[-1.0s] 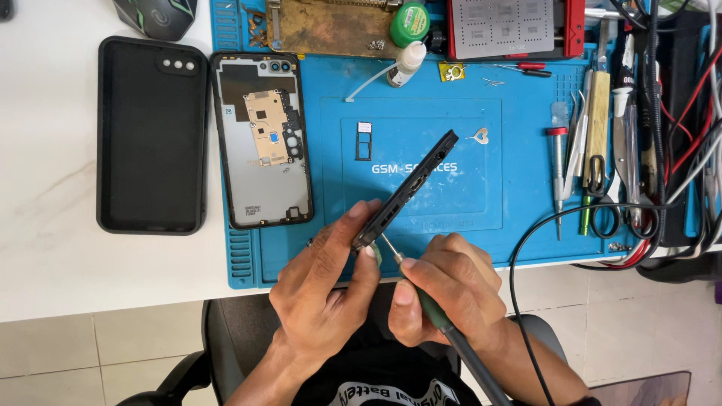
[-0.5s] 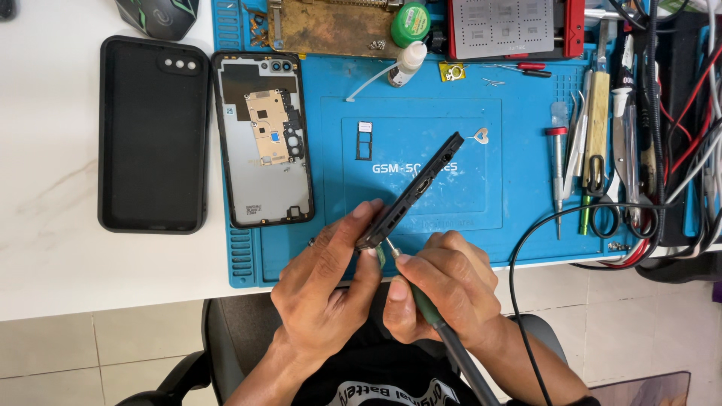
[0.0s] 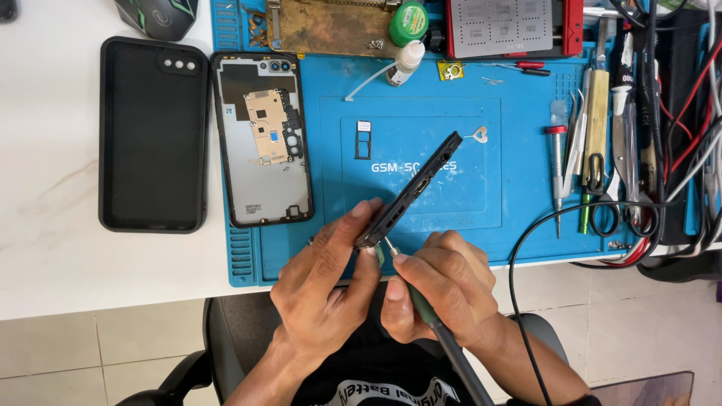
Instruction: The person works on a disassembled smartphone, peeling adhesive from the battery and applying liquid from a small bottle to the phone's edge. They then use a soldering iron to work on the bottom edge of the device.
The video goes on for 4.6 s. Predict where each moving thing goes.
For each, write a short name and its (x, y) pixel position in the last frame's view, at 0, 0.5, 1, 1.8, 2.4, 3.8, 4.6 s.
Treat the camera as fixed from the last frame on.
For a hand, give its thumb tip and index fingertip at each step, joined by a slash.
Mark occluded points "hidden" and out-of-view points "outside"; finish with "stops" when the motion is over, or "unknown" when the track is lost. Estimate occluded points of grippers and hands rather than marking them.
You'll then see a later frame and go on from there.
soldering iron with green grip: (437, 325) (436, 325) (435, 324) (436, 326) (437, 327) (493, 295) (493, 295)
left hand: (367, 242)/(360, 212) (366, 241)/(359, 212) (366, 243)/(357, 214) (367, 244)/(359, 214) (368, 245)/(358, 215) (348, 233)/(342, 189) (348, 234)/(342, 190)
right hand: (397, 286)/(402, 260) (397, 285)/(400, 261) (396, 285)/(400, 261) (397, 287)/(401, 263) (397, 286)/(400, 262) (420, 253)/(423, 235) (417, 248)/(423, 233)

